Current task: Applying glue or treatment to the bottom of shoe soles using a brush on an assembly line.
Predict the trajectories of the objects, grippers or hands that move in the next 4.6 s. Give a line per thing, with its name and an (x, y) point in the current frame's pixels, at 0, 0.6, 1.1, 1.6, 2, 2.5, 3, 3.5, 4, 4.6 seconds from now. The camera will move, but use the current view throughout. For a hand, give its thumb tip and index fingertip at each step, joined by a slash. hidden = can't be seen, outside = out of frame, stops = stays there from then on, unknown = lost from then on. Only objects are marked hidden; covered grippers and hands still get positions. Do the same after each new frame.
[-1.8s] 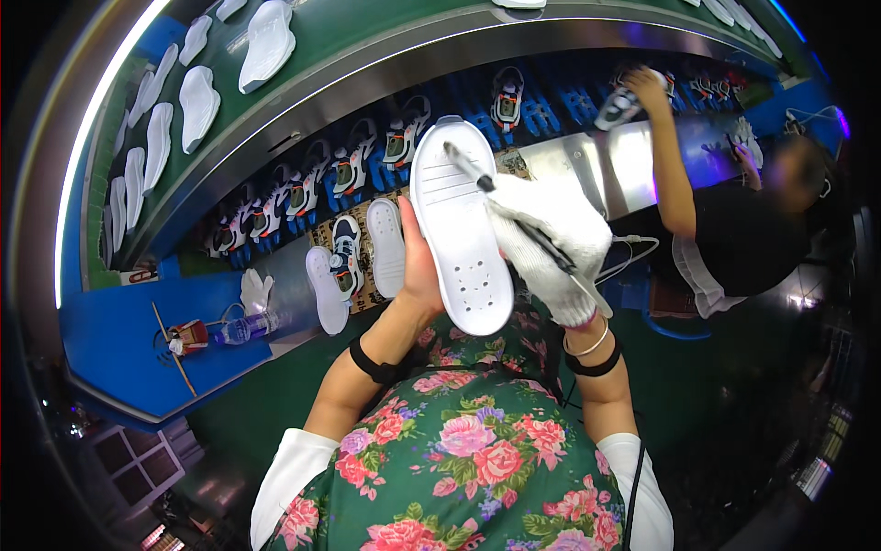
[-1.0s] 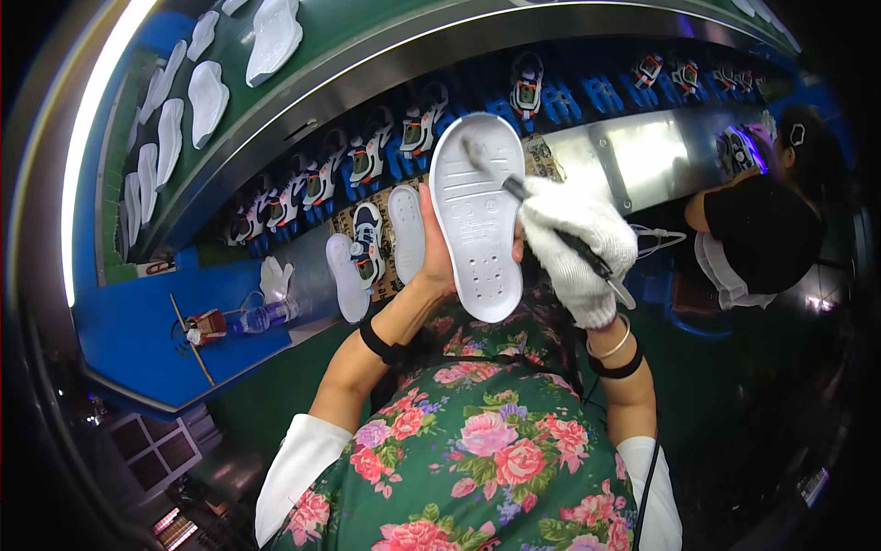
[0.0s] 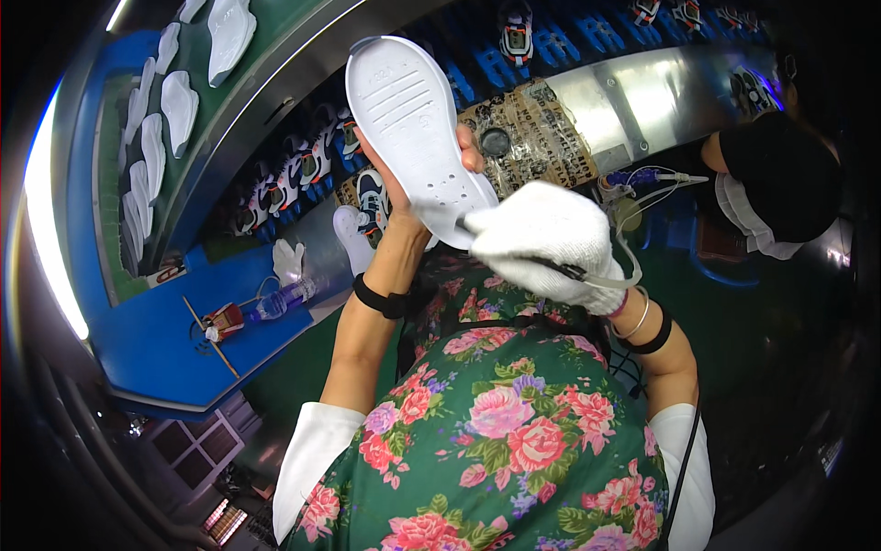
black-handled glue brush: (489, 231) (464, 259) (549, 176) (545, 174) (590, 122) (566, 123) (525, 167) (547, 172) (534, 211) (573, 202)
white shoe sole: (417, 141) (449, 142) (472, 158) (486, 140) (527, 137) (512, 144) (482, 102) (469, 92) (492, 94) (545, 113)
left hand: (345, 138)/(449, 111) (374, 97)/(486, 105) (443, 129)/(499, 139) (432, 136)/(483, 122) (469, 135)/(540, 129) (458, 144)/(531, 133) (441, 109)/(524, 91) (418, 100)/(521, 77) (418, 87)/(522, 72) (477, 76)/(565, 100)
right hand: (491, 264)/(481, 252) (487, 289)/(469, 276) (539, 191)/(539, 173) (542, 196)/(542, 174) (590, 155)/(592, 128) (562, 165)/(562, 140) (531, 194)/(527, 173) (545, 205)/(544, 187) (543, 235)/(538, 220) (586, 217)/(587, 210)

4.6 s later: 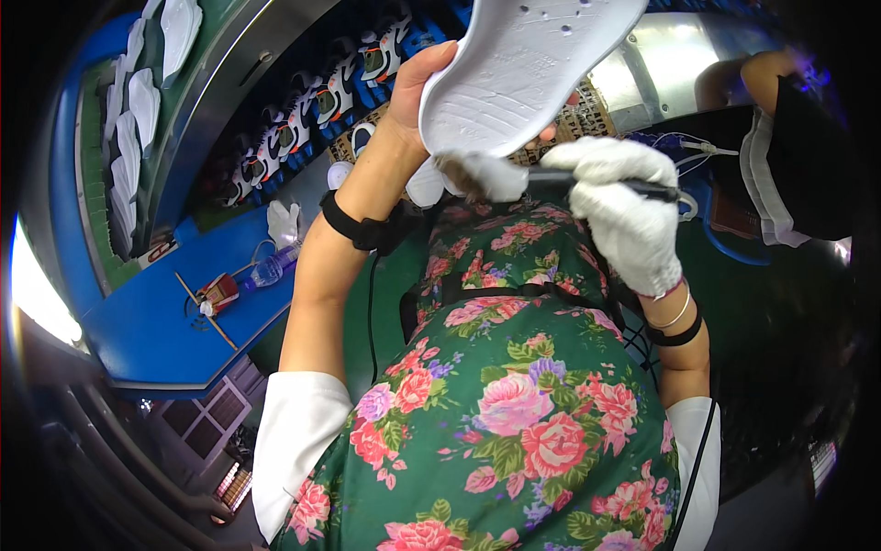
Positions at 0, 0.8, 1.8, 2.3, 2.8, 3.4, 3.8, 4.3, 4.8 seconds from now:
black-handled glue brush: (551, 179) (542, 213) (570, 121) (581, 146) (621, 141) (637, 141) (636, 142) (680, 146) (683, 138)
white shoe sole: (520, 66) (543, 52) outside stops
left hand: (426, 26)/(550, 50) (473, 21)/(567, 45) (167, 40)/outside unknown
right hand: (566, 198)/(568, 191) (569, 216)/(569, 196) (582, 132)/(580, 113) (579, 148)/(576, 128) (623, 144)/(622, 128) (638, 144)/(637, 129) (635, 143)/(633, 128) (680, 149)/(677, 136) (680, 141)/(677, 130)

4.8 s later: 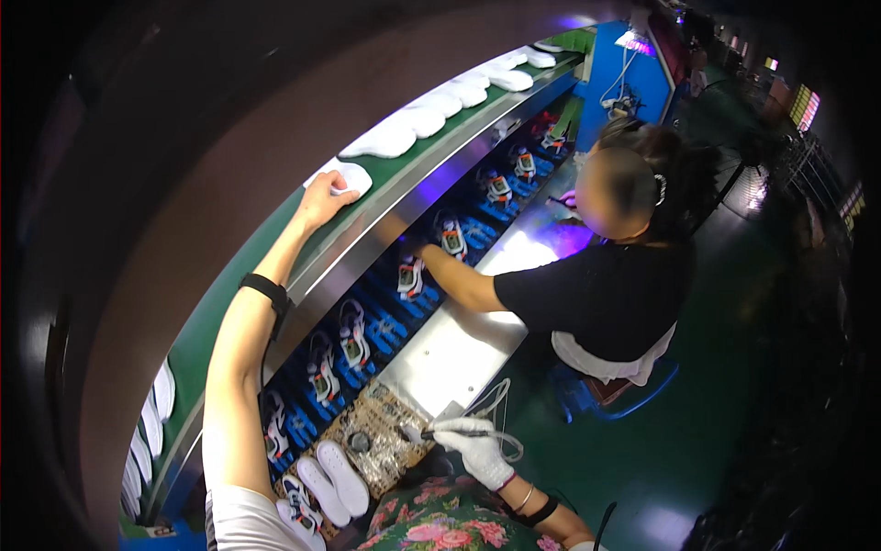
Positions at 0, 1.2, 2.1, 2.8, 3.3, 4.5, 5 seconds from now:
black-handled glue brush: (443, 434) (306, 471) (299, 457) (307, 467) (324, 499) (338, 512) (362, 472)
white shoe sole: (344, 176) (314, 461) (322, 473) (317, 461) (298, 456) (322, 443) (364, 457)
left hand: (354, 196)/(339, 192) (320, 491)/(333, 455) (279, 468)/(321, 447) (269, 461)/(311, 433) (264, 454)/(320, 445) (273, 421)/(341, 424) (348, 456)/(372, 445)
right hand: (441, 438)/(437, 432) (320, 479)/(310, 466) (314, 474)/(298, 468) (328, 487)/(311, 482) (343, 508)/(328, 502) (360, 523)/(342, 522) (369, 475)/(360, 470)

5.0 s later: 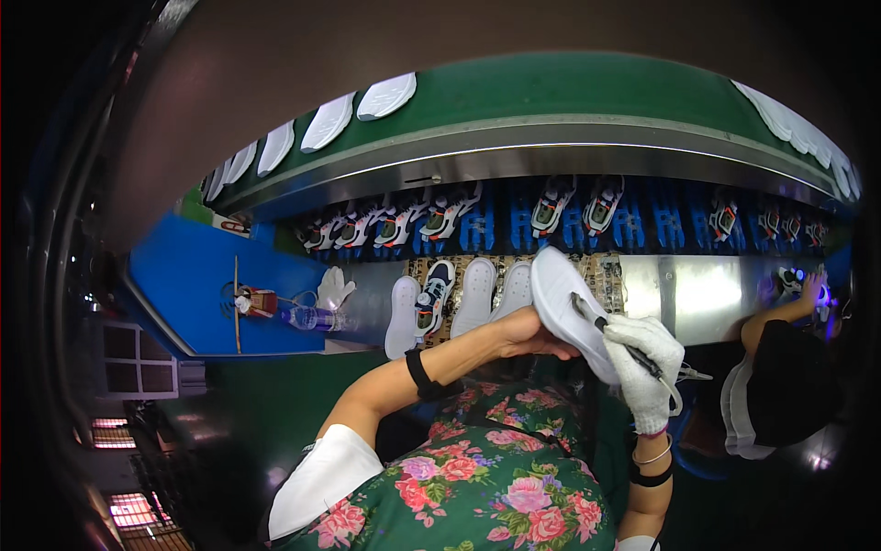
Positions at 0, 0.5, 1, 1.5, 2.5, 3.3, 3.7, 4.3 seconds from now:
black-handled glue brush: (611, 332) (621, 345) (633, 294) (598, 315) (575, 350) (587, 353) (580, 372) (660, 298)
white shoe sole: (574, 311) (589, 307) (584, 312) (577, 286) (570, 246) (604, 270) (608, 273) (596, 299)
left hand: (567, 299)/(587, 307) (556, 302)/(603, 308) (550, 298)/(596, 313) (549, 275)/(592, 287) (534, 228)/(607, 242) (560, 226)/(625, 256) (580, 227)/(629, 256) (566, 269)/(614, 301)
right hand: (611, 340)/(614, 329) (616, 355)/(625, 346) (622, 335)/(628, 313) (600, 344)/(602, 327) (573, 368)/(576, 356) (586, 380)/(586, 371) (585, 382)/(590, 372) (648, 317)/(649, 300)

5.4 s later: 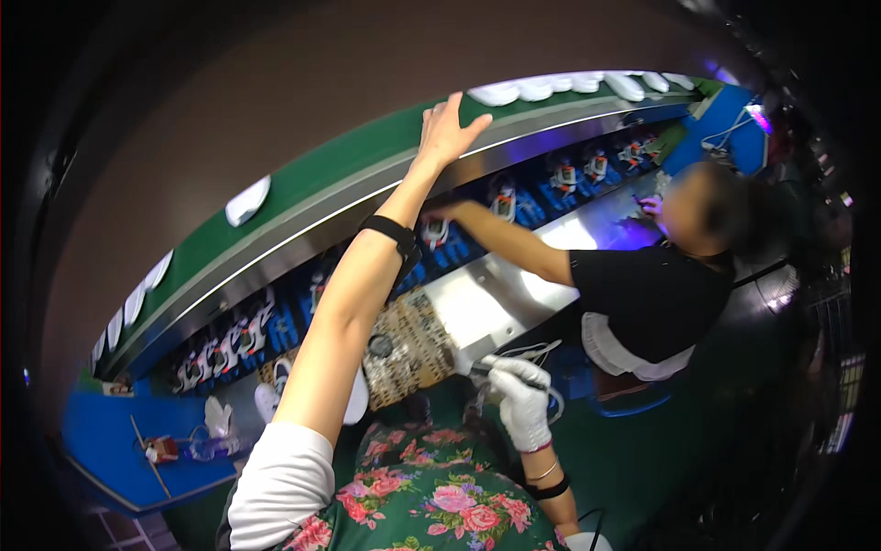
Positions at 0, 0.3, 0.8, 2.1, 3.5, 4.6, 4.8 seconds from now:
black-handled glue brush: (493, 371) (498, 373) (449, 359) (380, 346) (377, 416) (428, 377) (430, 361)
white shoe sole: (493, 95) (485, 101) (327, 314) (349, 360) (367, 347) (394, 360) (399, 351)
left hand: (486, 119)/(458, 83) (478, 103)/(464, 99) (319, 336)/(343, 306) (308, 338)/(380, 335) (321, 305)/(397, 327) (356, 349)/(405, 342) (363, 346)/(417, 338)
right hand: (496, 378)/(495, 366) (498, 375)/(498, 363) (456, 371)/(458, 355) (382, 375)/(374, 359) (391, 437)/(376, 428) (435, 387)/(432, 373) (436, 374)/(435, 360)

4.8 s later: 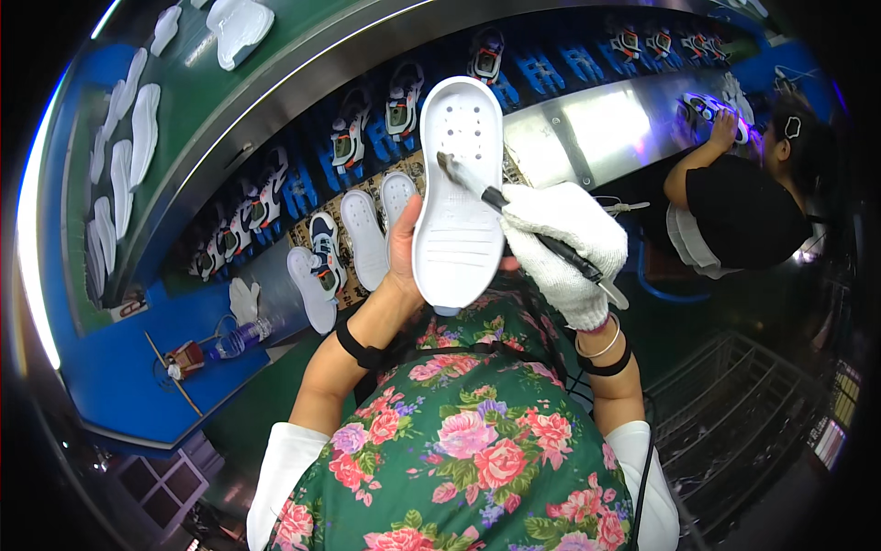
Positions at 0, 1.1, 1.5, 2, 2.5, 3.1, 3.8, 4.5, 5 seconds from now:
black-handled glue brush: (507, 208) (467, 215) (468, 258) (482, 251) (483, 299) (495, 240) (527, 165) (571, 199) (615, 204)
white shoe sole: (460, 193) (437, 155) (428, 151) (442, 145) (461, 157) (469, 142) (476, 170) outside outside
left hand: (402, 191)/(476, 179) (389, 159)/(471, 140) (384, 150)/(477, 131) (385, 146)/(478, 143) (398, 146)/(492, 144) (409, 122)/(497, 124) (439, 156)/(498, 161) outside outside
right hand: (512, 227)/(515, 206) (479, 241)/(473, 221) (478, 266)/(473, 254) (489, 280)/(486, 268) (492, 314)/(493, 303) (501, 256)/(502, 245) (539, 193)/(529, 171) (576, 205)/(574, 191) (618, 207)/(617, 194)

